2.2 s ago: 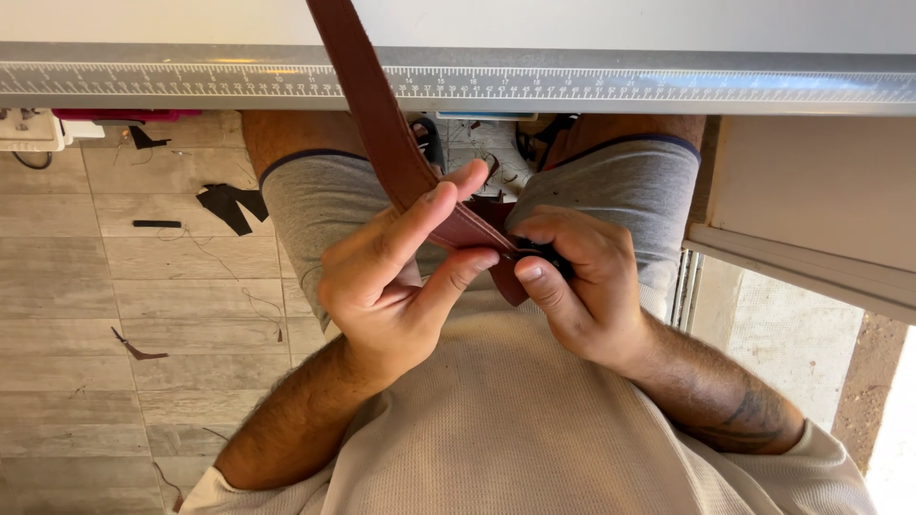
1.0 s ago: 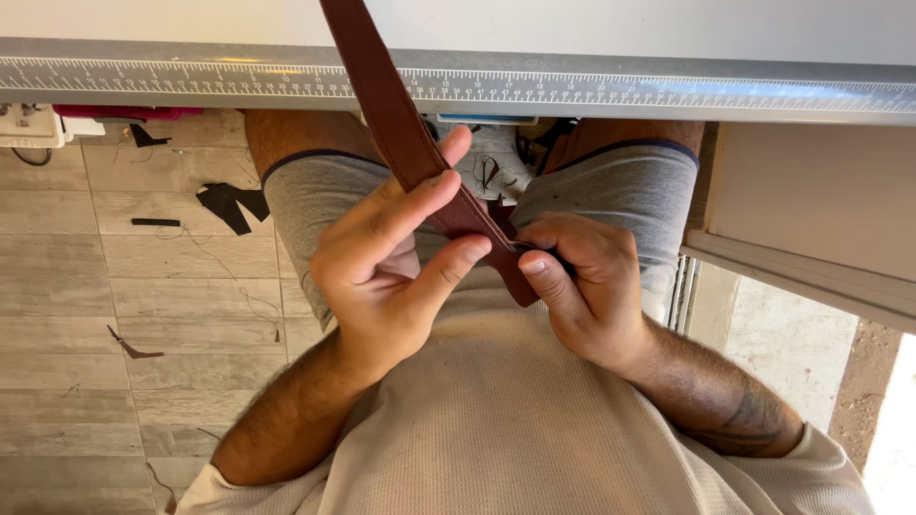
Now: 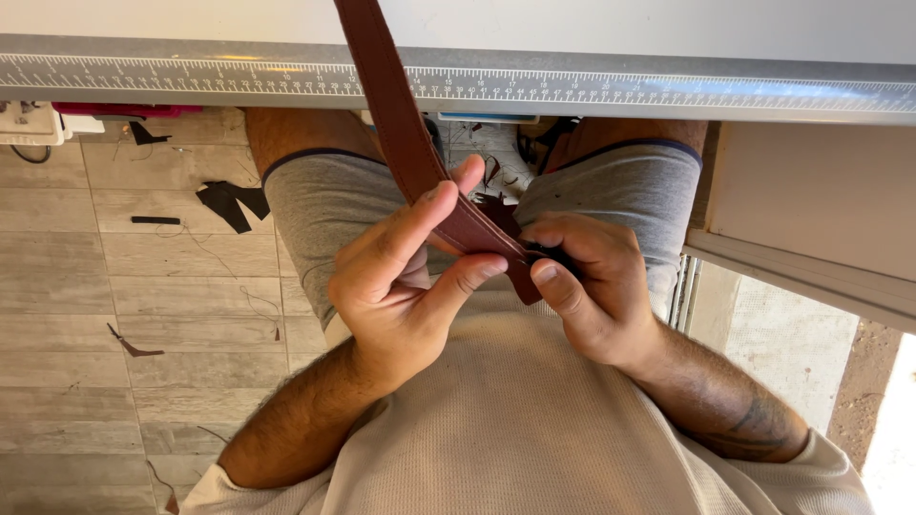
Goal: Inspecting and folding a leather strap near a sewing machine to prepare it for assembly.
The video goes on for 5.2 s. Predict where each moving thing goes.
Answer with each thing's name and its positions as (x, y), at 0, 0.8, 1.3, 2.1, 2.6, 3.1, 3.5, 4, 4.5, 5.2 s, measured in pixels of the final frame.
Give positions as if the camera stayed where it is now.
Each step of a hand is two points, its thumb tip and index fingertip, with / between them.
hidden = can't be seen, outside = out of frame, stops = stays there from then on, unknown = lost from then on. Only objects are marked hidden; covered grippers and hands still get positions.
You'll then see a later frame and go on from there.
brown leather strap: (419, 169) (439, 180) (428, 161) (427, 168) (442, 178) (428, 164) (421, 163) (434, 169) (442, 174) (441, 178)
left hand: (506, 260)/(450, 188) (515, 269)/(475, 205) (494, 259)/(444, 179) (508, 262)/(452, 189) (512, 265)/(468, 202) (493, 250)/(427, 176) (493, 255)/(426, 185) (505, 261)/(447, 192) (509, 261)/(462, 202) (494, 251)/(463, 217)

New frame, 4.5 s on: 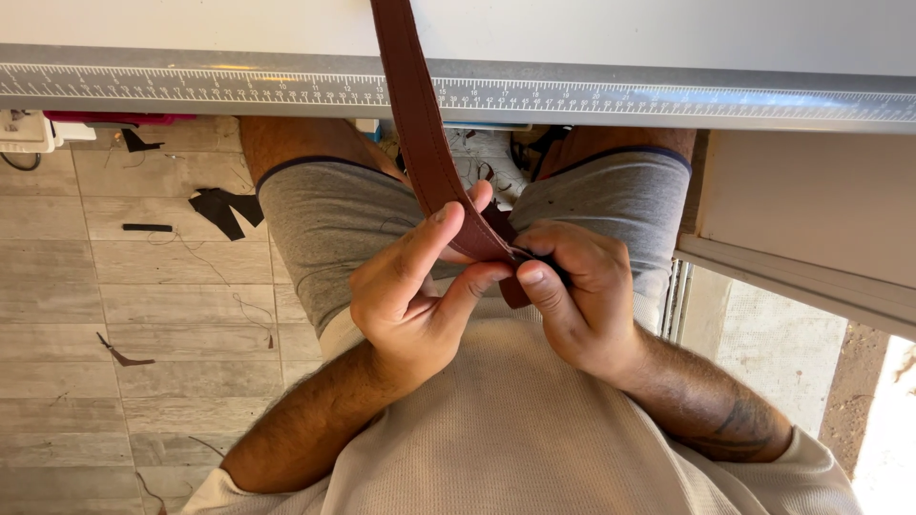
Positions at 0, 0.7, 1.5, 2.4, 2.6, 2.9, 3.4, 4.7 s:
brown leather strap: (437, 183) (436, 186) (438, 190) (446, 201) (441, 195) (424, 189) (379, 167) (452, 162)
black thread snips: (544, 262) (540, 260) (542, 263) (540, 264) (559, 257) (546, 286) (535, 316) (562, 267)
left hand: (503, 267)/(457, 210) (488, 257)/(458, 225) (489, 263)/(454, 222) (498, 274)/(468, 241) (496, 275)/(465, 233) (451, 234)/(399, 169) (409, 205)/(333, 92) (468, 191)/(394, 94)
right hand: (530, 269)/(520, 258) (521, 270)/(512, 257) (532, 277)/(512, 258) (533, 271)/(520, 261) (508, 306)/(527, 239) (494, 284)/(519, 272) (528, 263)/(534, 280) (512, 274)/(530, 269)

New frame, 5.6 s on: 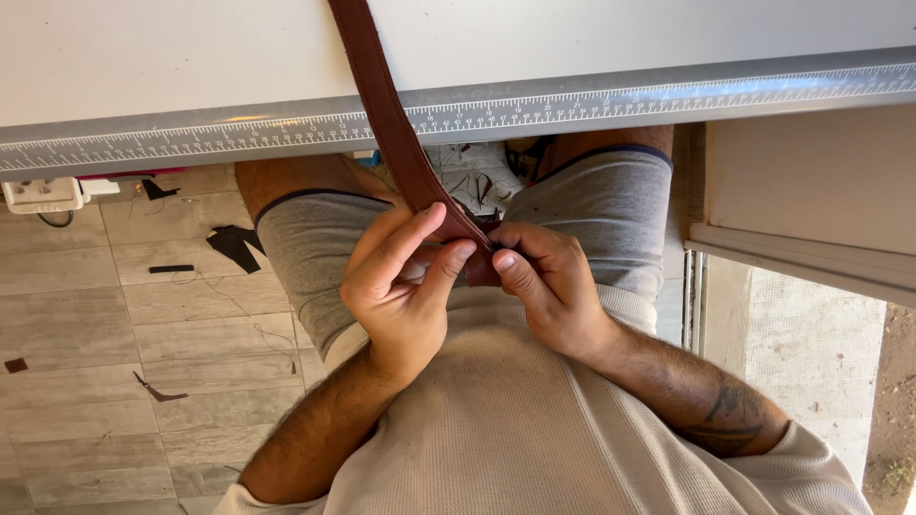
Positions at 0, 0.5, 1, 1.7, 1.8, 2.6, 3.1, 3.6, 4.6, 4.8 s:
brown leather strap: (422, 186) (425, 194) (427, 197) (439, 204) (442, 205) (440, 164) (418, 190) (419, 194) (435, 205) (434, 206)
black thread snips: (512, 252) (507, 253) (502, 251) (505, 248) (506, 247) (512, 250) (523, 263) stops
left hand: (467, 241)/(434, 201) (466, 242)/(430, 205) (468, 245)/(434, 207) (478, 253)/(450, 215) (481, 254)/(453, 216) (485, 241)/(467, 177) (485, 262)/(448, 208) (485, 261)/(449, 210) (488, 267)/(466, 225) (487, 266)/(465, 226)
right hand: (498, 247)/(484, 257) (503, 250)/(491, 269) (503, 251)/(487, 265) (503, 247)/(493, 265) (505, 245)/(492, 261) (509, 253)/(506, 265) (514, 273)/(503, 260) stops

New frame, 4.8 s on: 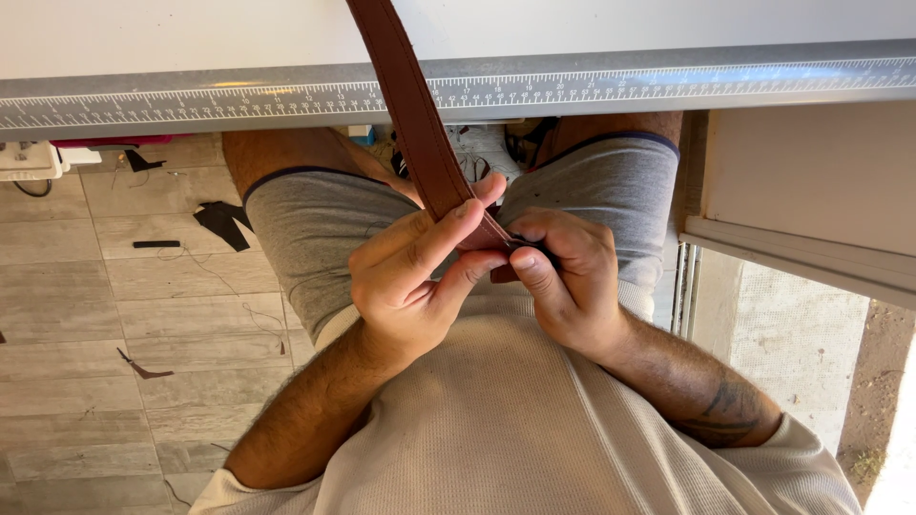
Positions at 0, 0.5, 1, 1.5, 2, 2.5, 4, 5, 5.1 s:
brown leather strap: (442, 183) (455, 180) (429, 151) (444, 166) (461, 170) (425, 157) (435, 151) (458, 165) (459, 167)
left hand: (495, 251)/(475, 206) (483, 229)/(446, 145) (491, 236)/(442, 169) (496, 243)/(466, 184) (490, 221)/(440, 116) (489, 237)/(448, 175) (501, 233)/(455, 167) (500, 232)/(478, 185) (492, 231)/(477, 189)

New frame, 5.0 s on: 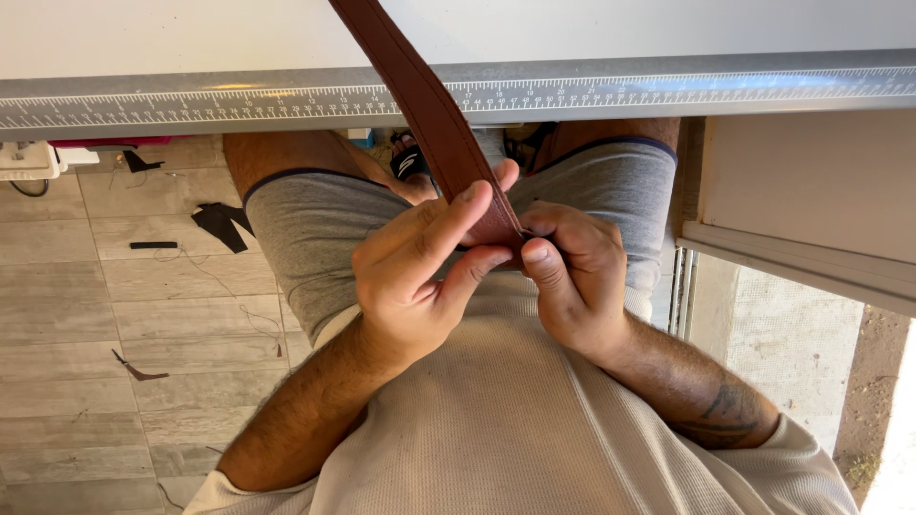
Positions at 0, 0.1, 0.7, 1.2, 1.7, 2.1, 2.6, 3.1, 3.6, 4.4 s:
brown leather strap: (462, 169) (464, 171) (468, 170) (408, 175) (409, 176) (406, 177) (412, 182) (426, 182) (426, 177) (431, 169)
black thread snips: (542, 240) (541, 239) (547, 242) (546, 249) (546, 252) (545, 253) (544, 252) (542, 250) (535, 236) (636, 214)
left hand: (503, 235)/(482, 188) (495, 235)/(481, 193) (489, 219)/(474, 105) (484, 239)/(457, 188) (483, 241)/(456, 190) (483, 243)/(448, 192) (485, 248)/(457, 196) (498, 249)/(473, 194) (499, 255)/(466, 185) (499, 248)/(468, 172)
right hand: (534, 247)/(515, 239) (532, 247)/(516, 241) (532, 247)/(523, 235) (532, 268)/(512, 245) (534, 269)/(509, 251) (533, 269)/(505, 256) (530, 266)/(506, 251) (529, 261)/(507, 243) (543, 248)/(508, 236) (646, 223)/(599, 200)

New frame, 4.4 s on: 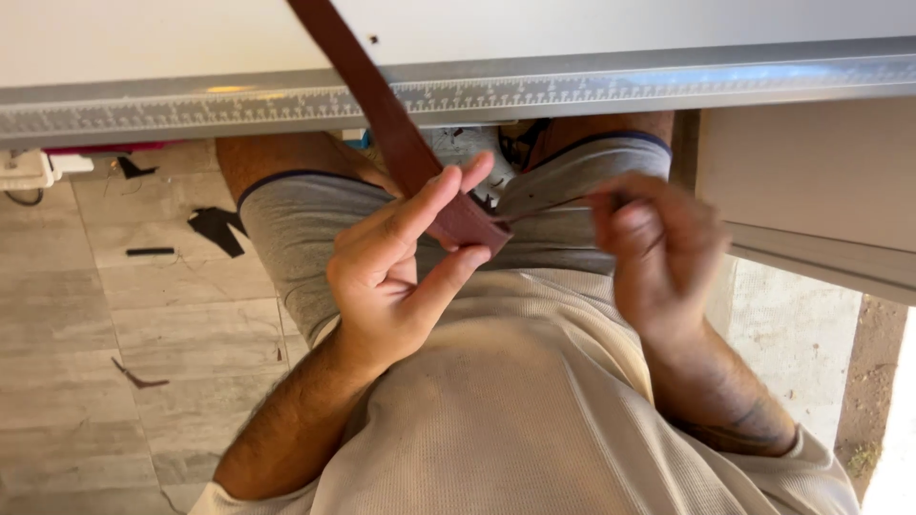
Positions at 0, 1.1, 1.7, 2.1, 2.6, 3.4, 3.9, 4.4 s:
black thread snips: (625, 209) (665, 197) (615, 219) (580, 234) (535, 254) (534, 251) (528, 248) (525, 249)
left hand: (488, 246)/(454, 171) (457, 218)/(403, 141) (496, 231)/(465, 170) (486, 222)/(464, 165) (490, 238)/(459, 174) (492, 252)/(456, 192) (488, 250)/(452, 193) (487, 251)/(446, 191)
right hand: (635, 218)/(589, 196) (709, 178)/(635, 171) (538, 243)/(525, 277) (545, 244)/(528, 275) (534, 258)/(507, 270) stops

